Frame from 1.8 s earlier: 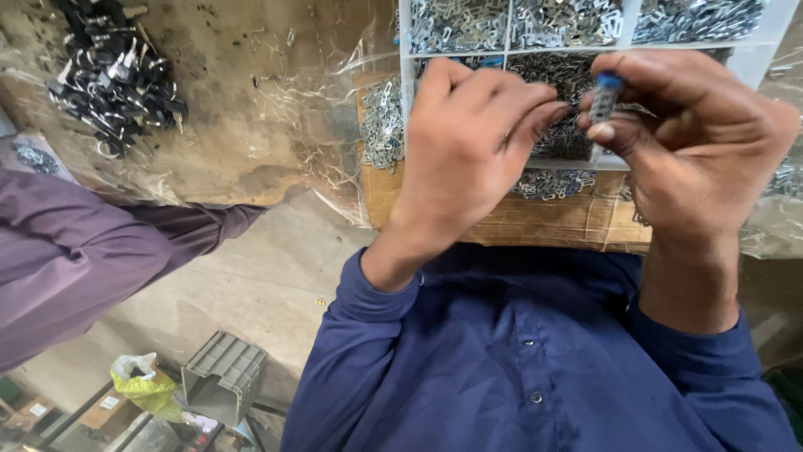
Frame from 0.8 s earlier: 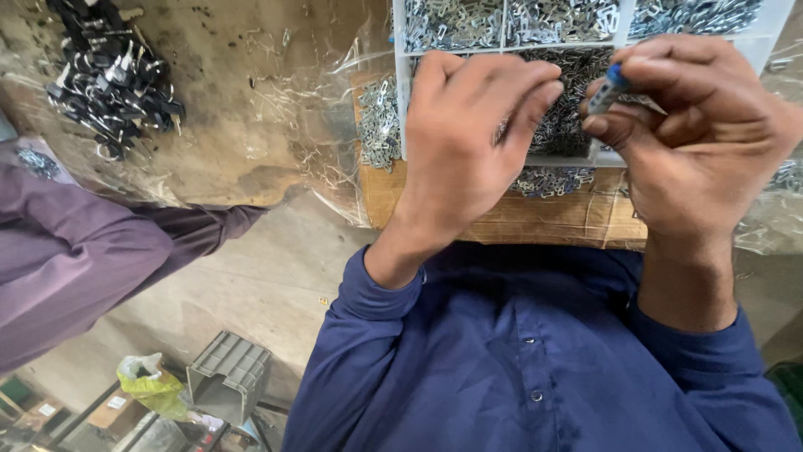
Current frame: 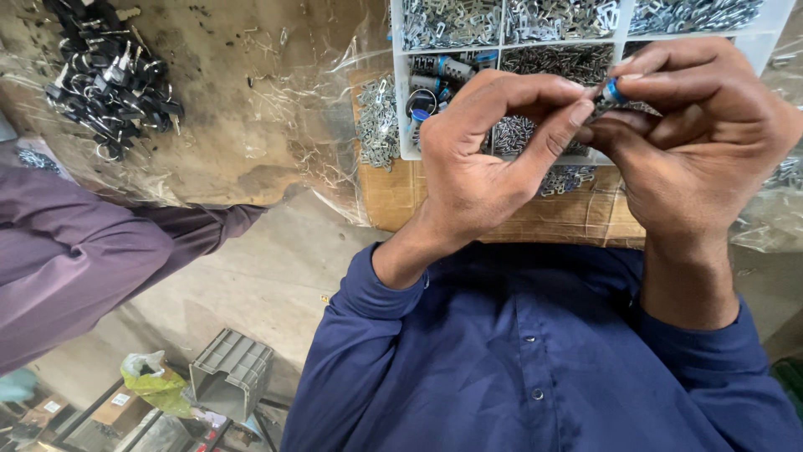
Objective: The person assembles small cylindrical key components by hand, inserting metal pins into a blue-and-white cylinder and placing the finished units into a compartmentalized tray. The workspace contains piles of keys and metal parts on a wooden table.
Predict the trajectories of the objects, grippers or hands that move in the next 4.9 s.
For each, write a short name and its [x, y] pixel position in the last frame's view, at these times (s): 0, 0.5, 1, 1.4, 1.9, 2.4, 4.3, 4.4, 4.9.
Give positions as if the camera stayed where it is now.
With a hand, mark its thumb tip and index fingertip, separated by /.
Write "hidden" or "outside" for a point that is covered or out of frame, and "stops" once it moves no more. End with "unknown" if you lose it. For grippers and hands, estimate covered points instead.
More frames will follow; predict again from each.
blue-capped grey lock cylinder: [607, 95] [614, 91] [606, 98] [594, 104] [607, 94] [599, 124] [705, 299] [717, 297] [787, 223]
pair of black keys on a ring: hidden hidden hidden hidden hidden hidden hidden [513, 399] [724, 258]
left hand: [581, 111]/[571, 95] [571, 108]/[564, 96] [566, 116]/[570, 94] [560, 115]/[564, 89] [577, 124]/[572, 106] [572, 144]/[567, 127] [766, 249]/outside [585, 309]/[643, 305] [666, 263]/[689, 248]
right hand: [593, 112]/[627, 96] [601, 117]/[640, 88] [599, 114]/[633, 92] [588, 122]/[616, 106] [589, 121]/[635, 91] [585, 135]/[620, 115] [690, 315]/[730, 294] [703, 317]/[744, 293] [757, 241]/outside

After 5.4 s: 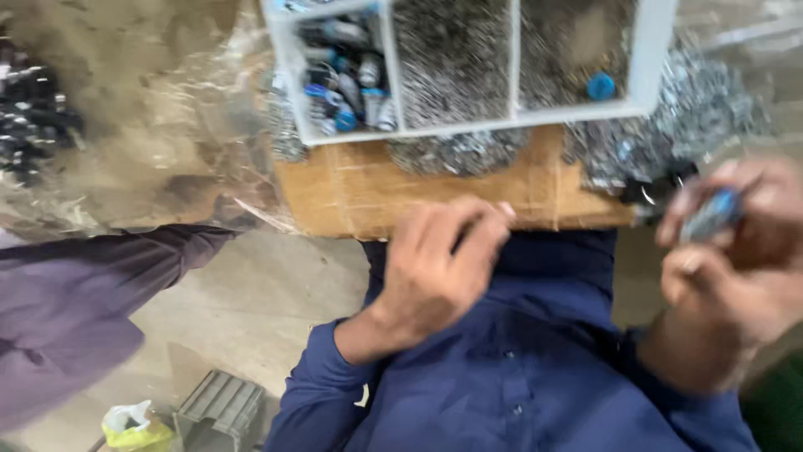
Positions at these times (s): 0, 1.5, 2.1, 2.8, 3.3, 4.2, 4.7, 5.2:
blue-capped grey lock cylinder: [710, 216] [557, 262] [604, 277] [527, 248] [498, 305] [481, 256] [449, 260] [446, 261]
left hand: [498, 234]/[508, 216] [534, 274]/[549, 262] [556, 222]/[555, 184] [475, 252]/[473, 245] [477, 285]/[477, 270] [450, 272]/[442, 267] [417, 278]/[406, 267] [366, 198]/[324, 155]
right hand: [675, 249]/[745, 209] [548, 278]/[562, 242] [593, 281]/[614, 252] [523, 269]/[538, 229] [509, 312]/[510, 283] [478, 280]/[485, 246] [453, 277]/[454, 247] [447, 279]/[446, 250]

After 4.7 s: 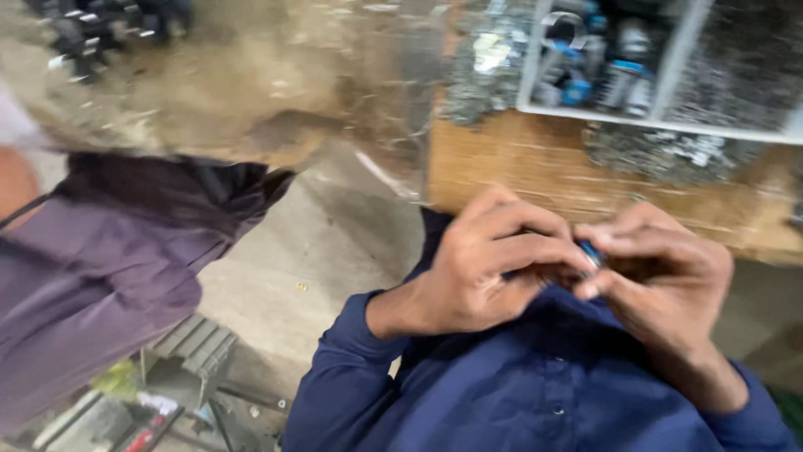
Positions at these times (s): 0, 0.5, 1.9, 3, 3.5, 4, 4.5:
blue-capped grey lock cylinder: [587, 257] [586, 259] [627, 276] [666, 272] [787, 322] [714, 280] outside
left hand: [565, 273]/[571, 260] [538, 167]/[515, 102] [551, 210]/[533, 140] [643, 305]/[687, 306] [745, 248]/[778, 207] [706, 305]/[775, 301] outside
right hand: [585, 277]/[600, 244] [580, 278]/[593, 246] [618, 293]/[633, 250] [660, 295]/[681, 259] [762, 333]/[802, 306] [702, 298]/[733, 258] outside

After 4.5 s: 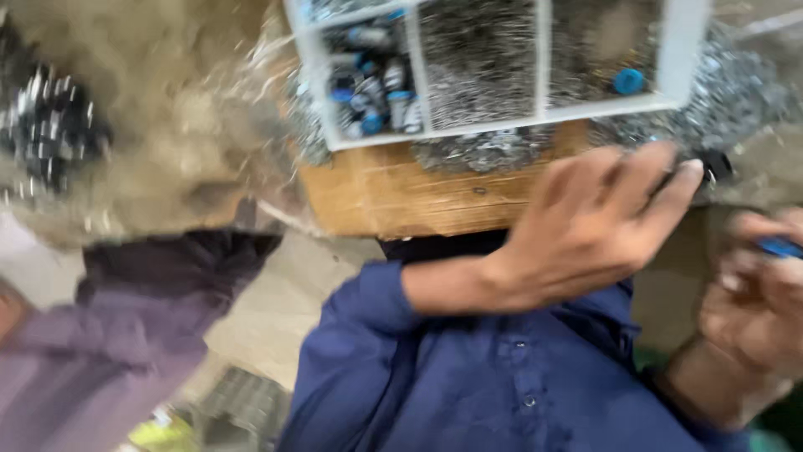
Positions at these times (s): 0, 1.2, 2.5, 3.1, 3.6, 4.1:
blue-capped grey lock cylinder: hidden hidden [535, 41] [541, 63] [542, 61] [538, 70]
left hand: [659, 204]/[692, 179] [363, 105]/[354, 90] [494, 68]/[480, 57] [505, 67]/[488, 53] [489, 76]/[470, 41] [495, 73]/[474, 57]
right hand: [772, 272]/[776, 258] [530, 50]/[542, 7] [535, 73]/[566, 10] [528, 102]/[559, 47] [537, 98]/[568, 41] [545, 98]/[556, 66]

